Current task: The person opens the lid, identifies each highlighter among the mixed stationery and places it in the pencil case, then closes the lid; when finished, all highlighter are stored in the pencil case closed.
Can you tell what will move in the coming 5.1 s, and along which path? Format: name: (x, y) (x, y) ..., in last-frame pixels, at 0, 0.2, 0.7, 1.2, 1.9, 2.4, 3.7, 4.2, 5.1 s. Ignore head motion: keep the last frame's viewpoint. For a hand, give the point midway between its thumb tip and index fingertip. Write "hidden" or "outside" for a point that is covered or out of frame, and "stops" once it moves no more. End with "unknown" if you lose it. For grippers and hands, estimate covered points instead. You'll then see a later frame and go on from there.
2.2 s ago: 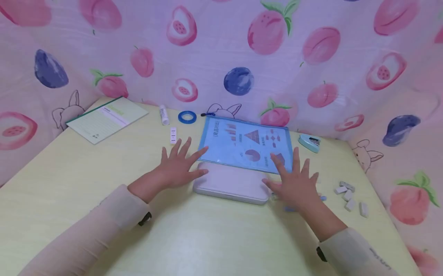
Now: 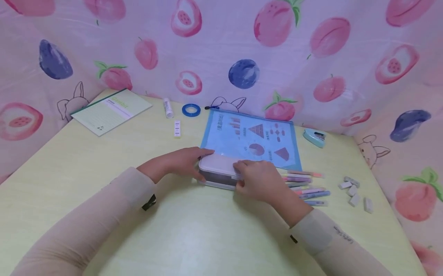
white hinged pencil case: (235, 172) (234, 172) (235, 163) (235, 159) stops
orange-capped highlighter: (305, 173) (305, 173) (305, 173) (305, 173) (305, 173) (303, 172) (234, 160) (222, 161) (221, 162)
left hand: (212, 164) (212, 160) (206, 156) stops
right hand: (234, 172) (237, 164) (244, 140) (249, 141) (295, 168) (307, 174) (246, 165) (234, 165) (244, 164)

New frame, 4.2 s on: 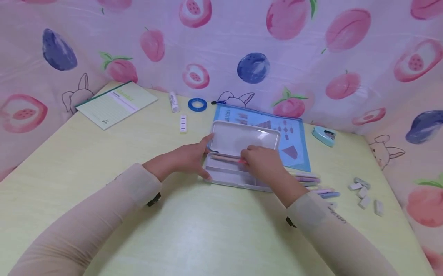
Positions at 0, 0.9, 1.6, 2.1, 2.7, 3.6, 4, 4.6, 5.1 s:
yellow highlighter: (300, 175) (300, 175) (300, 175) (300, 174) (298, 172) (247, 163) (234, 163) (227, 162) (228, 163)
right hand: (241, 163) (252, 162) (306, 174) (308, 174) (308, 173) (264, 165) (250, 165) (241, 165) (255, 165)

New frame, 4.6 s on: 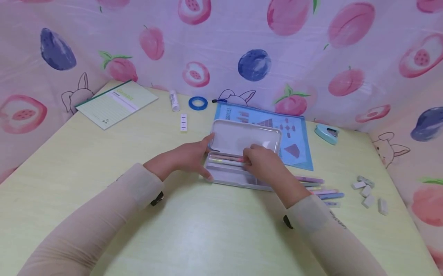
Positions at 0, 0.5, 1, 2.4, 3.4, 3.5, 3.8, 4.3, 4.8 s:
pink and purple highlighter: (307, 179) (307, 179) (302, 178) (279, 162) (228, 165) stops
right hand: (243, 164) (257, 164) (298, 174) (284, 166) (238, 165) (237, 165) (235, 164) (243, 165) (276, 177)

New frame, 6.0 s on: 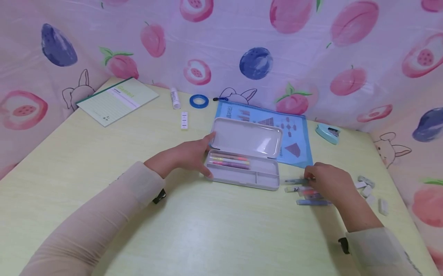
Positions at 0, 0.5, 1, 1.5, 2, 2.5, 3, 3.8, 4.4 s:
gray-green highlighter: (301, 181) (300, 174) (266, 164) (240, 165) (235, 163) (226, 163) (230, 164) stops
right hand: (300, 179) (301, 174) (272, 166) (252, 165) (246, 164) (234, 165) (248, 162) (301, 183) (306, 184)

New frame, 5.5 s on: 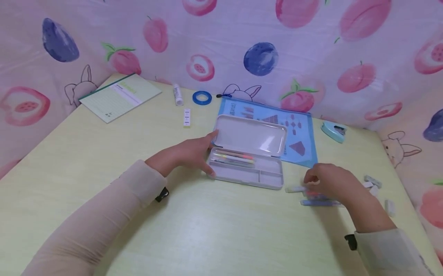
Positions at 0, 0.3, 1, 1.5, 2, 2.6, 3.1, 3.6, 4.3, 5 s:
cream and pale yellow highlighter: (302, 189) (303, 185) (270, 156) (251, 157) (249, 156) (251, 157) stops
coral pink highlighter: (317, 194) (317, 194) hidden hidden hidden hidden hidden (318, 192) (307, 173) (261, 161)
right hand: (299, 184) (300, 183) (271, 161) (256, 158) (254, 157) (257, 160) (284, 172) (311, 186) (299, 175) (260, 163)

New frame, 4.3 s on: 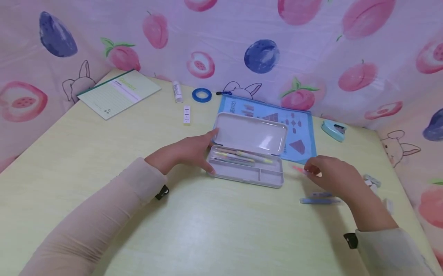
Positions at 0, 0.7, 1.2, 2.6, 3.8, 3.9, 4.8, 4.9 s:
coral pink highlighter: (307, 172) (262, 160) (257, 161) stops
blue highlighter: (325, 195) (325, 195) (325, 195) (326, 195) (283, 154) (278, 154) (255, 160) (255, 160)
right hand: (299, 174) (260, 161) (255, 162) (315, 193) (269, 151) (266, 152) (254, 163) (256, 164)

